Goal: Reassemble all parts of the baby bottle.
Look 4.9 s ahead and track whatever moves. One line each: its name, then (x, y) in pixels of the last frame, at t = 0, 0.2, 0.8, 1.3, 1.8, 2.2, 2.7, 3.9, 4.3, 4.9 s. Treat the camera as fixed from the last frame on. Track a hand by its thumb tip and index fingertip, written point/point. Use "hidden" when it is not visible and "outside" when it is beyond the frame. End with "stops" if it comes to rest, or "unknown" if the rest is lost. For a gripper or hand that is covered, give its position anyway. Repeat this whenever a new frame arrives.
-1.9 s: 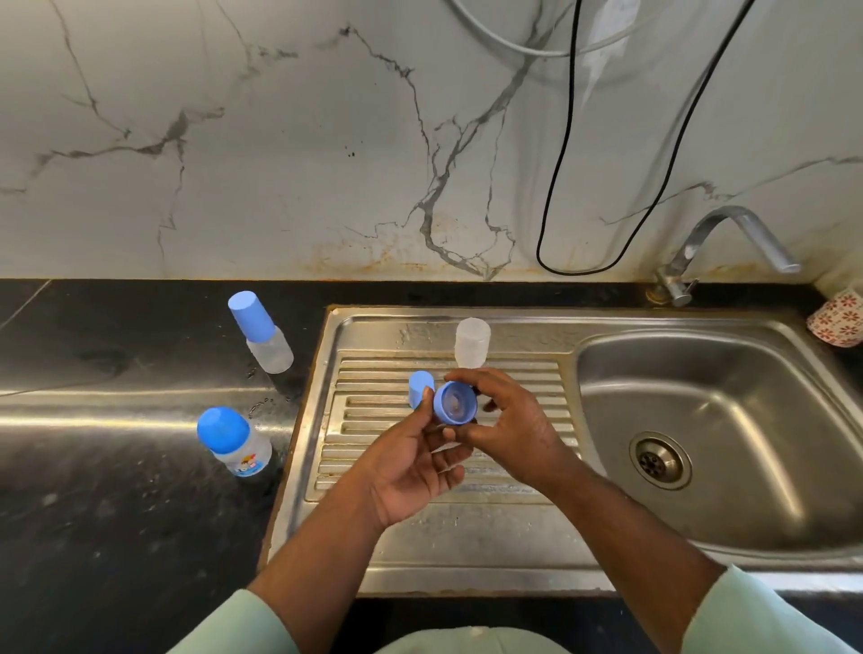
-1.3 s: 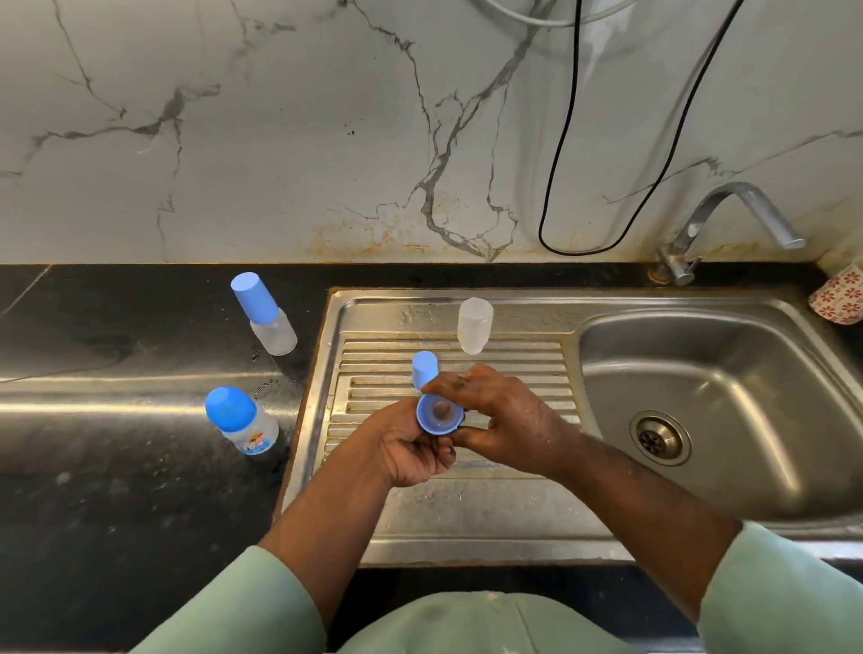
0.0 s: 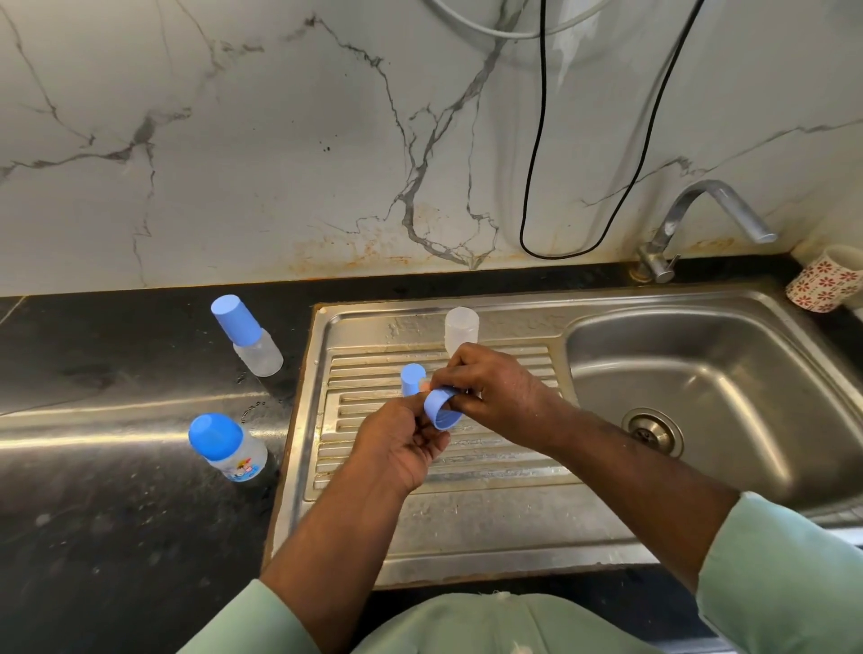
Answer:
blue collar ring with clear nipple: (442, 409) (440, 408) (445, 406) (473, 396) (468, 391) (468, 375) (454, 367) (457, 362) (456, 367) (459, 396)
left hand: (438, 395)/(442, 402) (431, 384)/(435, 394) (450, 391)/(449, 390) (469, 402)/(471, 396) (462, 393)/(461, 386) (460, 358)/(470, 374) (445, 348)/(451, 355) (444, 359)/(460, 359) (436, 360)/(459, 365) (466, 399)/(474, 399)
right hand: (438, 394)/(422, 378) (434, 391)/(421, 377) (441, 392)/(438, 378) (457, 392)/(453, 379) (460, 380)/(452, 370) (460, 358)/(452, 350) (479, 347)/(454, 351) (457, 371)/(462, 370) (450, 388)/(451, 375) (455, 396)/(444, 378)

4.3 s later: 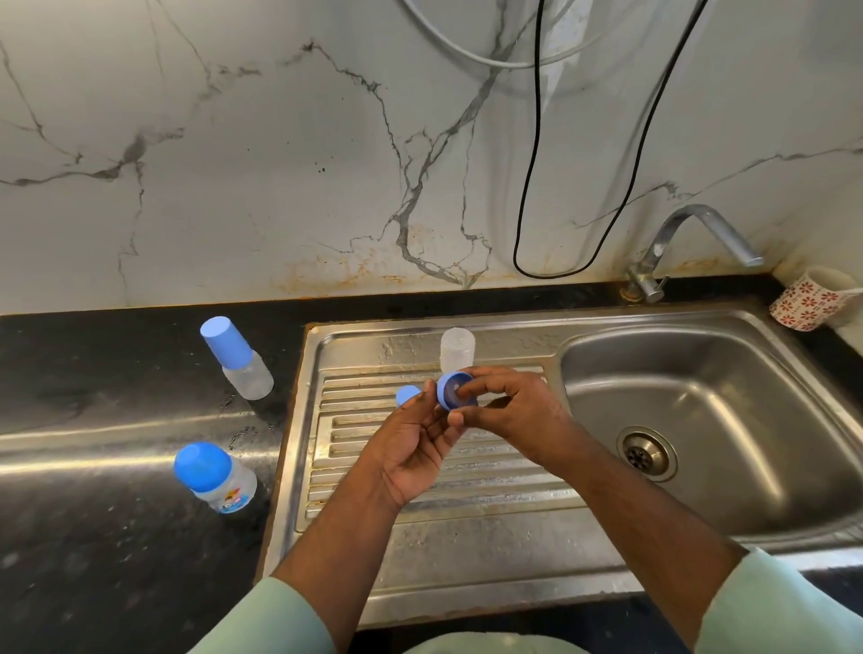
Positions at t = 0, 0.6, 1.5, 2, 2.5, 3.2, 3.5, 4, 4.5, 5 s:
blue collar ring with clear nipple: (456, 391) (459, 422) (449, 409) (446, 424) (454, 412) (541, 345) (538, 356) (489, 322) (441, 346) (443, 354)
translucent baby bottle body: (457, 349) (457, 349) (457, 349) (457, 349) (457, 349) (457, 349) (466, 297) (428, 358) (399, 380) (395, 384)
left hand: (435, 384)/(458, 389) (465, 424)/(474, 424) (456, 414)/(465, 407) (454, 411)/(462, 412) (455, 406)/(464, 404) (481, 366)/(471, 309) (477, 324)/(462, 286) (418, 339)/(423, 355) (388, 371)/(407, 370) (381, 357)/(409, 407)
right hand: (450, 414)/(452, 400) (456, 422)/(444, 404) (439, 403)/(439, 386) (435, 412)/(439, 405) (444, 399)/(442, 388) (522, 367)/(533, 324) (517, 375)/(526, 332) (485, 354)/(495, 292) (421, 354)/(435, 332) (439, 393)/(434, 342)

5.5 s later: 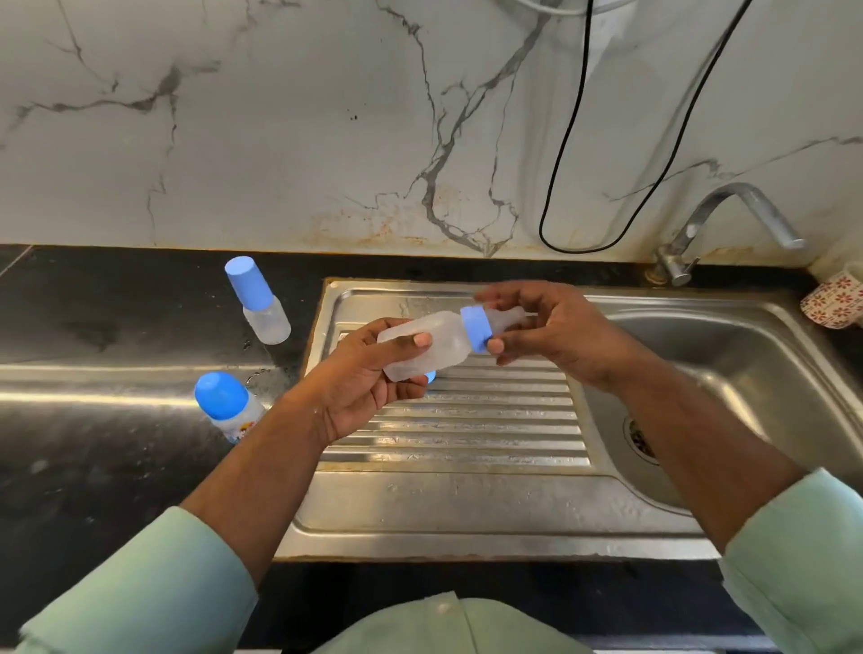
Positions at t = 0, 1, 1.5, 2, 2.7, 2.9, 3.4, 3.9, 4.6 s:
blue collar ring with clear nipple: (480, 326) (457, 360) (412, 352) (375, 345) (361, 361) (364, 363) hidden hidden hidden
translucent baby bottle body: (423, 345) (422, 384) (425, 399) (368, 378) (359, 388) (362, 390) (364, 385) (342, 385) (271, 369)
light blue bottle cap: (429, 376) (429, 376) (429, 376) (429, 376) (471, 331) (380, 306) (363, 345) (335, 338) (228, 323)
left hand: (433, 343)/(425, 330) (440, 408)/(436, 350) (442, 421)/(426, 364) (394, 387)/(364, 350) (381, 400)/(351, 360) (384, 402)/(354, 361) (388, 398)/(353, 351) (364, 391)/(319, 344) (290, 476)/(294, 436)
right hand: (488, 336)/(475, 303) (441, 358)/(459, 350) (430, 338)/(449, 369) (404, 361)/(394, 337) (456, 321)/(462, 307) (389, 302)/(381, 264) (364, 343)/(352, 304) (313, 369)/(336, 307) (236, 351)/(242, 308)

